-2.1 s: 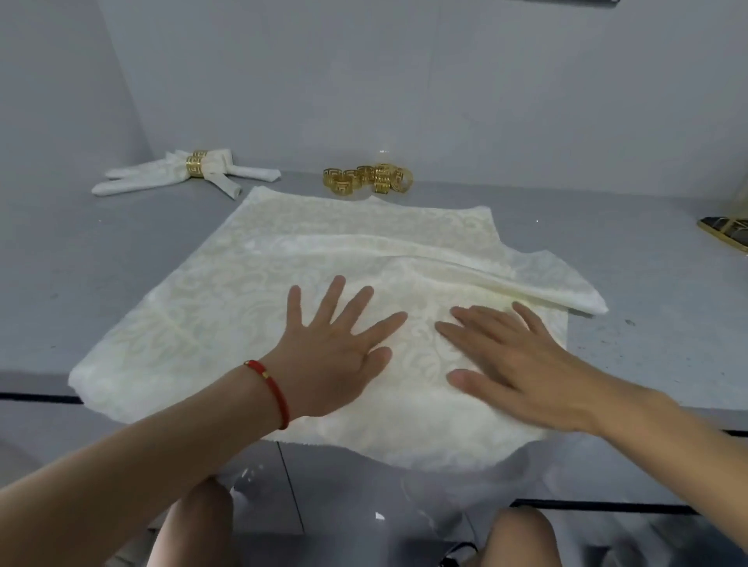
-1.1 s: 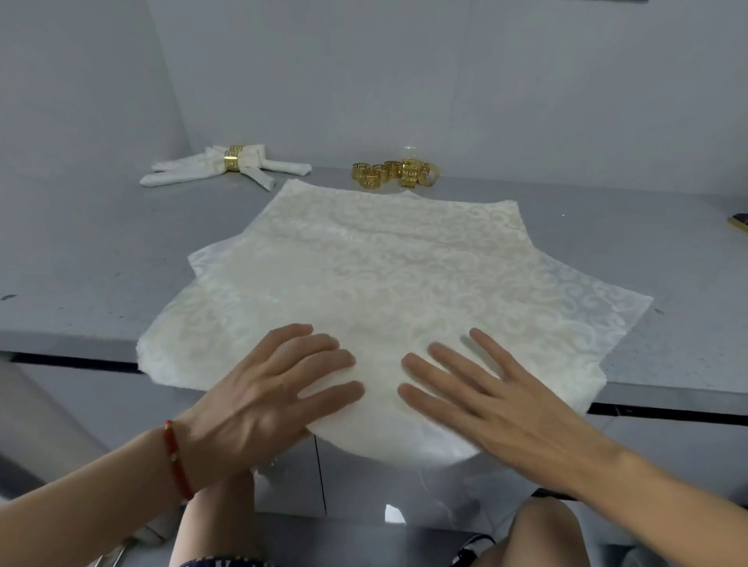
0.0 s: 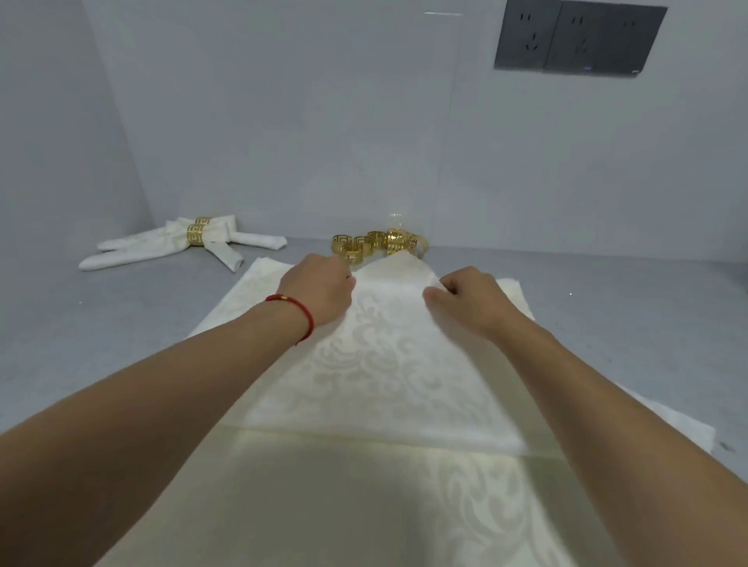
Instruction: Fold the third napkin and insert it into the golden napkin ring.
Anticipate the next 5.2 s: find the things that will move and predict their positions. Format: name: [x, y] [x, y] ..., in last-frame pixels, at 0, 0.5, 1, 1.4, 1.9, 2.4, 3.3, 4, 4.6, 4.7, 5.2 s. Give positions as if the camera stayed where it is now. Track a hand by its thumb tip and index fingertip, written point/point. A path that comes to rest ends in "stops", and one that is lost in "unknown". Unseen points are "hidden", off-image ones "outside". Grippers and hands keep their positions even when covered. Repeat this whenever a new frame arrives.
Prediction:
left hand: [341, 274]/[332, 294] [344, 273]/[346, 274] [387, 271]/[393, 264] [389, 279]/[393, 273] [381, 267]/[378, 248] [379, 266]/[376, 280] [364, 275]/[379, 279] [372, 279]/[375, 280] [366, 281]/[364, 291] [365, 284]/[367, 285] [362, 289]/[358, 298]
right hand: [436, 292]/[461, 297] [430, 284]/[438, 288] [423, 264]/[427, 263] [400, 270]/[404, 278] [406, 266]/[401, 266] [410, 277]/[395, 279] [411, 284]/[401, 285] [413, 284]/[404, 279] [419, 289]/[417, 290] stops

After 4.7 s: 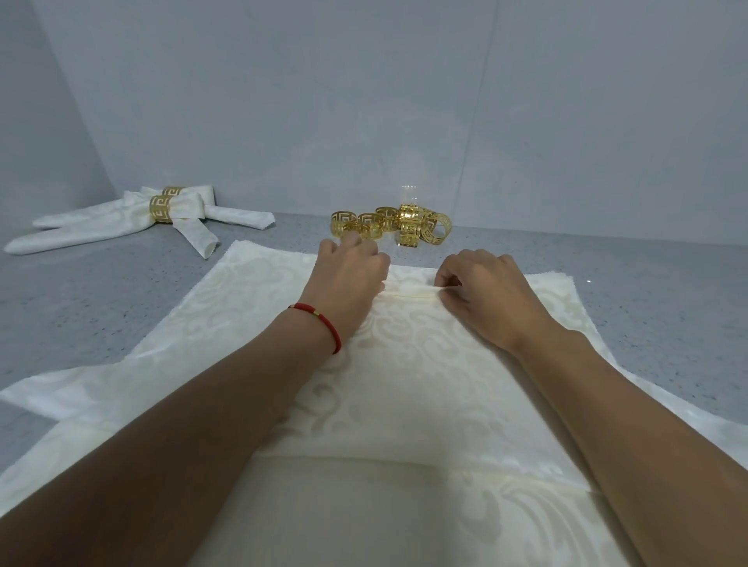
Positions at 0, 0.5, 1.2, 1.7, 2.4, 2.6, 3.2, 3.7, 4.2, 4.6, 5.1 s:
white patterned napkin: [403, 380] [405, 375] [402, 379] [402, 384] [406, 375] [407, 373] [409, 370] [414, 355] [415, 363] [408, 373] [358, 374]
left hand: [371, 277]/[374, 279] [367, 285]/[362, 296] [355, 299]/[348, 314] [345, 298]/[356, 289] [327, 330]/[346, 337] [342, 326]/[345, 317] [330, 319]/[350, 322] [324, 338]/[346, 338] [332, 346]/[344, 346] [337, 353]/[350, 364] [340, 378]/[335, 366]
right hand: [450, 289]/[442, 287] [445, 293]/[439, 293] [464, 315]/[461, 317] [477, 318]/[460, 319] [490, 341]/[472, 338] [482, 335]/[468, 328] [482, 348]/[482, 349] [501, 349]/[484, 341] [494, 357]/[495, 355] [461, 343]/[491, 358] [357, 367]/[395, 342]

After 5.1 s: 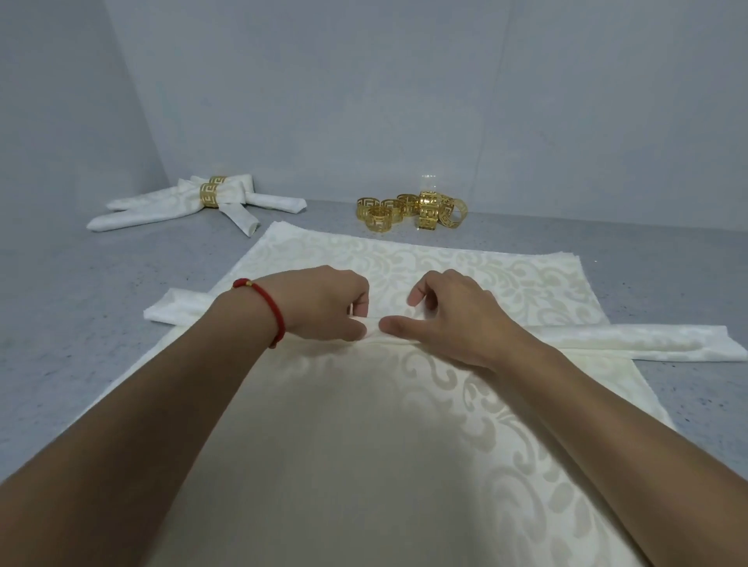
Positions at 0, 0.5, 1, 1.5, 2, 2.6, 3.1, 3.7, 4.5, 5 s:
white patterned napkin: [380, 327] [393, 333] [424, 338] [452, 340] [455, 347] [445, 344] [452, 335] [426, 326] [444, 315] [370, 253]
left hand: [365, 329]/[361, 319] [350, 317]/[381, 342] [405, 337]/[402, 336] [422, 332]/[412, 339] [426, 331]/[410, 337] [425, 326]/[420, 336] [441, 336]/[410, 344] [424, 325]/[420, 307] [438, 313]/[434, 307] [329, 264]/[322, 265]
right hand: [379, 320]/[412, 303] [378, 321]/[412, 307] [392, 316]/[409, 308] [491, 323]/[501, 330] [477, 314]/[485, 310] [466, 332]/[493, 330] [474, 318]/[498, 322] [448, 333]/[430, 310] [455, 315]/[435, 313] [483, 238]/[473, 248]

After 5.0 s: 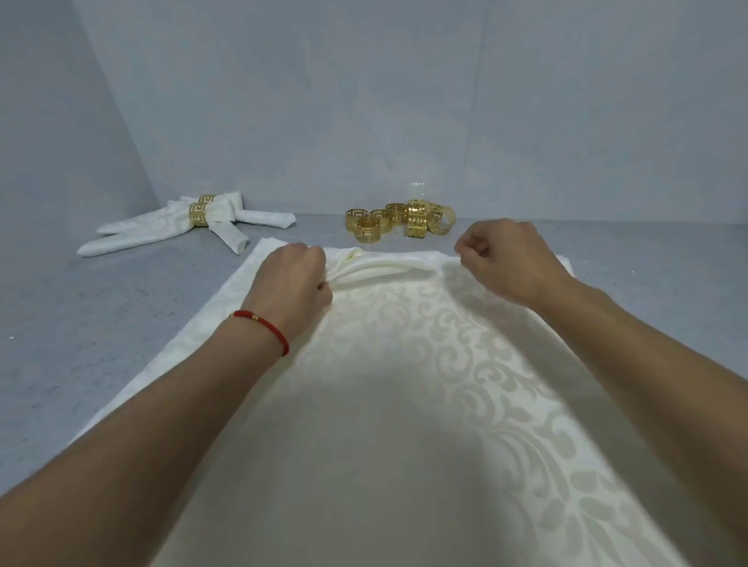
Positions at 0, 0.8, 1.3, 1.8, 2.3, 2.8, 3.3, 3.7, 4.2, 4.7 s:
white patterned napkin: [356, 268] [329, 251] [335, 251] [350, 264] [374, 279] [373, 282] [368, 284] [375, 297] [363, 280] [362, 286]
golden napkin ring: [416, 223] [430, 216] [448, 255] [408, 277] [411, 272] [406, 275] [401, 277] [401, 284] [393, 281] [383, 278]
left hand: [316, 281]/[308, 282] [292, 276]/[287, 276] [295, 274]/[288, 276] [314, 280]/[309, 283] [336, 294]/[329, 300] [333, 294]/[327, 301] [334, 309]/[330, 304] [339, 307]/[363, 298] [342, 293]/[352, 277] [351, 294]/[349, 290]
right hand: [469, 247]/[460, 257] [423, 229]/[435, 208] [447, 272]/[448, 238] [405, 292]/[402, 265] [404, 292]/[407, 257] [407, 295]/[397, 259] [394, 298]/[393, 263] [400, 305]/[392, 265] [387, 307]/[387, 266] [378, 303]/[377, 263]

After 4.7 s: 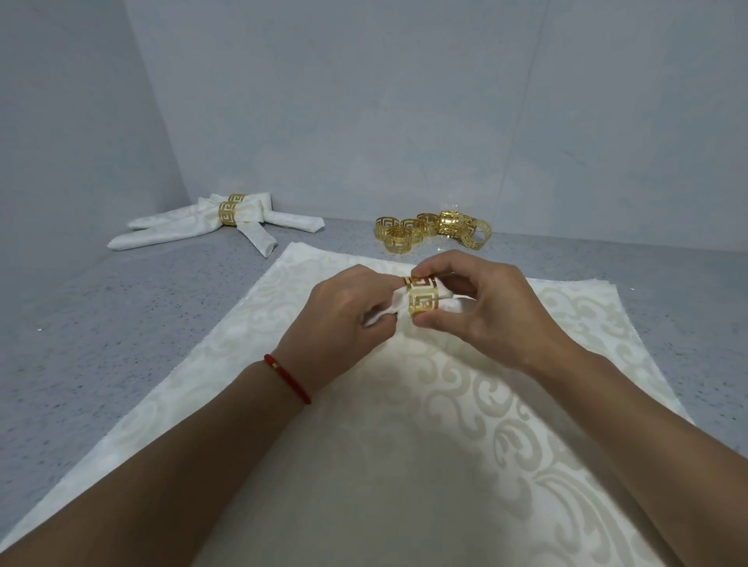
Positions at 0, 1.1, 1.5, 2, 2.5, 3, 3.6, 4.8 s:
white patterned napkin: [399, 303] [427, 301] [414, 317] [409, 322] [411, 324] [379, 330] [396, 326] [174, 339]
golden napkin ring: [422, 296] [401, 303] [389, 318] [389, 320] [393, 322] [407, 324] [397, 320] [166, 341]
left hand: [387, 310]/[385, 306] [420, 310]/[414, 298] [393, 328]/[387, 274] [346, 312]/[342, 309] [350, 297]/[335, 325] [365, 308]/[353, 314] [362, 310]/[369, 285] [197, 314]/[185, 340]
right hand: [416, 323]/[417, 279] [429, 304]/[427, 276] [431, 313]/[438, 292] [433, 335]/[455, 325] [439, 339]/[446, 300] [402, 340]/[398, 312] [433, 299]/[440, 322] [268, 363]/[281, 355]

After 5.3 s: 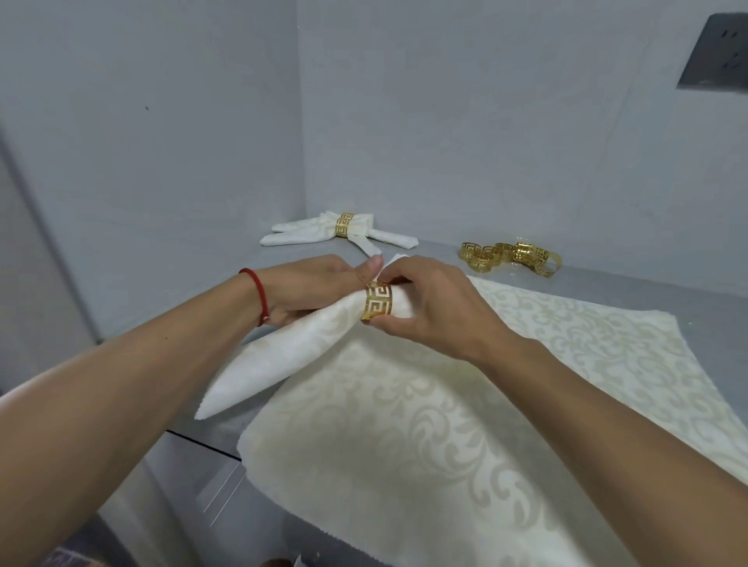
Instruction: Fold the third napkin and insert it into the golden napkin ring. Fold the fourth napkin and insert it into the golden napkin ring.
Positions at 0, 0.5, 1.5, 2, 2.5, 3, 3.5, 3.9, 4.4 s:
white patterned napkin: [356, 306] [331, 288] [327, 237] stops
golden napkin ring: [376, 300] [338, 283] [333, 234] stops
white patterned napkin: [479, 403] [479, 403] [479, 403] [479, 403] [479, 403] [477, 391] [522, 408] [527, 406] [517, 404]
left hand: [384, 259]/[377, 315] [338, 277]/[340, 277] [316, 263]/[315, 244] [314, 263]/[314, 248] [362, 282]/[363, 276] [442, 322]/[439, 331] [505, 317]/[510, 307] [621, 452]/[607, 432] outside/[589, 533]
right hand: [369, 318]/[379, 288] [340, 283]/[361, 267] [355, 233]/[363, 232] [366, 227]/[373, 227] [602, 316]/[608, 323] [670, 344]/[661, 356] outside outside/[647, 537] outside

